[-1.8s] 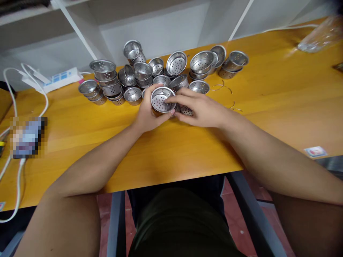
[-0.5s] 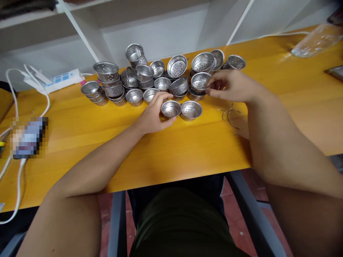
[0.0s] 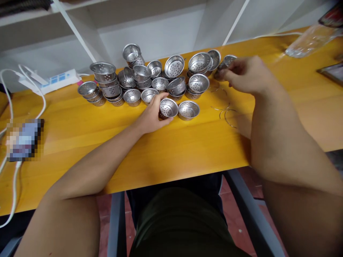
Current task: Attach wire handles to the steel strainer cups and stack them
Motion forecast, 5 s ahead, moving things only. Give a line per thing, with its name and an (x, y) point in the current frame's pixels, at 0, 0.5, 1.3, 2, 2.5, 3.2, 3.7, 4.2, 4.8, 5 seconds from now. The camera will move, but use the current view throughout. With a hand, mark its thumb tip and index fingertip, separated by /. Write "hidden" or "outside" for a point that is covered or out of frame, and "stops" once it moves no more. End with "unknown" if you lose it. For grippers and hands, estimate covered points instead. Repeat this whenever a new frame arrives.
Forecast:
perforated steel strainer cup: (168, 109) (168, 106) (169, 107) (169, 108) (167, 104) (165, 102) (164, 106) (167, 106) stops
thin curved wire handle: (219, 88) (219, 88) (217, 92) (220, 93) (215, 66) (180, 90) (169, 98) (174, 98) stops
left hand: (172, 120)/(168, 95) (174, 118)/(167, 93) (175, 119)/(170, 95) (175, 119)/(170, 95) (173, 118)/(166, 93) (167, 118)/(163, 92) (158, 112)/(166, 96) (174, 123)/(167, 97) stops
right hand: (220, 76)/(218, 79) (226, 91)/(221, 92) (218, 92)/(218, 91) (216, 92)/(218, 90) (216, 75)/(210, 65) (180, 96)/(182, 95) (171, 105)/(175, 102) (171, 104)/(174, 101) (171, 102)/(174, 101) (171, 101)/(173, 100)

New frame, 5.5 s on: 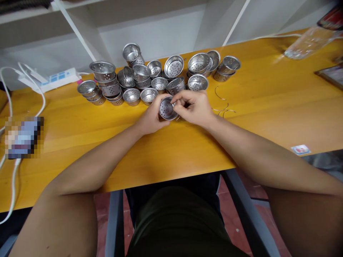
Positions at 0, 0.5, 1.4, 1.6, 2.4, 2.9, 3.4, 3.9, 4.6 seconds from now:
perforated steel strainer cup: (168, 109) (169, 109) (168, 108) (167, 107) (167, 106) (162, 102) (164, 103) (199, 61) (197, 74)
left hand: (174, 125)/(171, 97) (179, 132)/(172, 95) (177, 128)/(170, 96) (176, 126)/(169, 96) (176, 121)/(168, 93) (171, 114)/(160, 90) (173, 116)/(164, 92) (172, 114)/(172, 109) (172, 116)/(173, 112)
right hand: (171, 108)/(171, 107) (173, 109)/(169, 108) (175, 120)/(177, 118) (173, 120)/(174, 118) (173, 118)/(173, 115) (174, 112)/(167, 103) (173, 114)/(167, 108) (197, 75)/(199, 70) (194, 91)/(199, 83)

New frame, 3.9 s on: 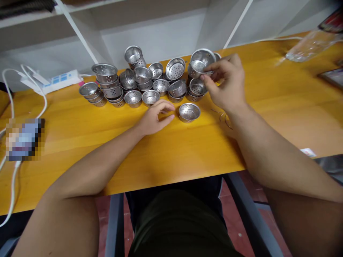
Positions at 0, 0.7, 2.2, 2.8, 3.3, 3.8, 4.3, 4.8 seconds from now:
perforated steel strainer cup: (201, 64) (199, 76) (208, 80) stops
perforated steel strainer cup: (189, 113) (189, 113) (171, 115) (169, 111) stops
left hand: (174, 116)/(173, 111) (173, 118)/(175, 114) (177, 127)/(176, 104) (168, 123)/(170, 96) (172, 124)/(172, 99) (171, 124)/(172, 101) (173, 124)/(172, 100) (172, 123)/(169, 96)
right hand: (199, 78)/(201, 72) (195, 93)/(201, 85) (175, 126)/(178, 123) (189, 115)/(193, 113) (219, 68)/(225, 75) (216, 98)/(222, 94) (214, 97)/(220, 93) (216, 99)/(216, 95)

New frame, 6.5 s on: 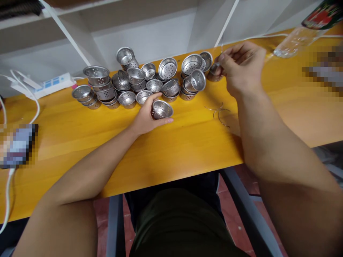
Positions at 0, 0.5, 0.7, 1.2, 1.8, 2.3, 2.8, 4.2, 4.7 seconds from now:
thin curved wire handle: (222, 50) (176, 89) (166, 96) (165, 100) (165, 102) (164, 107) (162, 106) (170, 95) (165, 103)
left hand: (172, 123)/(163, 96) (172, 121)/(161, 102) (171, 122)/(159, 101) (171, 122)/(160, 100) (171, 123)/(161, 101) (171, 125)/(162, 102) (171, 124)/(162, 103) (171, 125)/(160, 100) (171, 123)/(161, 100)
right hand: (216, 59)/(213, 59) (174, 87)/(180, 88) (165, 103)/(169, 99) (168, 107)/(165, 103) (167, 109)/(163, 103) (166, 103)/(164, 103) (172, 102)/(163, 100) (172, 99)/(175, 95) (165, 104)/(170, 103)

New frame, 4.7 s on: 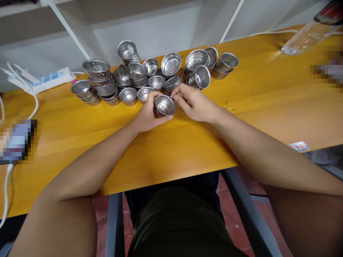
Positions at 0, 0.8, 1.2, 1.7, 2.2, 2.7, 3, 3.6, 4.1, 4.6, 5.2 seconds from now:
thin curved wire handle: (168, 99) (167, 101) (167, 101) (168, 100) (168, 103) (173, 102) (172, 92) (170, 101) (168, 102) (168, 107) (171, 105)
left hand: (172, 121)/(163, 96) (173, 122)/(164, 97) (173, 123)/(164, 97) (173, 122)/(165, 97) (174, 123)/(165, 98) (172, 119)/(165, 100) (171, 116)/(168, 104) (170, 120)/(166, 105) (170, 121)/(167, 104) (173, 121)/(169, 106) (173, 122)/(169, 109)
right hand: (167, 101)/(172, 100) (168, 104)/(171, 102) (169, 104)/(172, 101) (168, 103)/(171, 101) (167, 103)/(169, 102) (175, 93)/(173, 98) (180, 90)/(178, 94) (173, 98)/(169, 100) (171, 101)/(169, 102) (172, 106)/(170, 104) (171, 108)/(171, 103)

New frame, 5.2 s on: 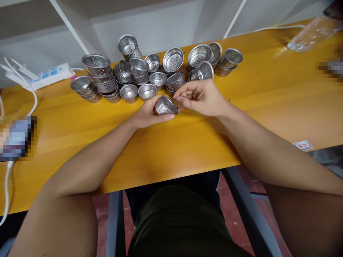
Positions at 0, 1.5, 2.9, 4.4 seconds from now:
left hand: (174, 120)/(170, 106) (173, 120)/(169, 110) (168, 108)/(167, 106) (166, 106)/(167, 106)
right hand: (173, 106)/(173, 101) (176, 100)/(168, 102) (173, 100)/(158, 89) (175, 104)/(162, 105)

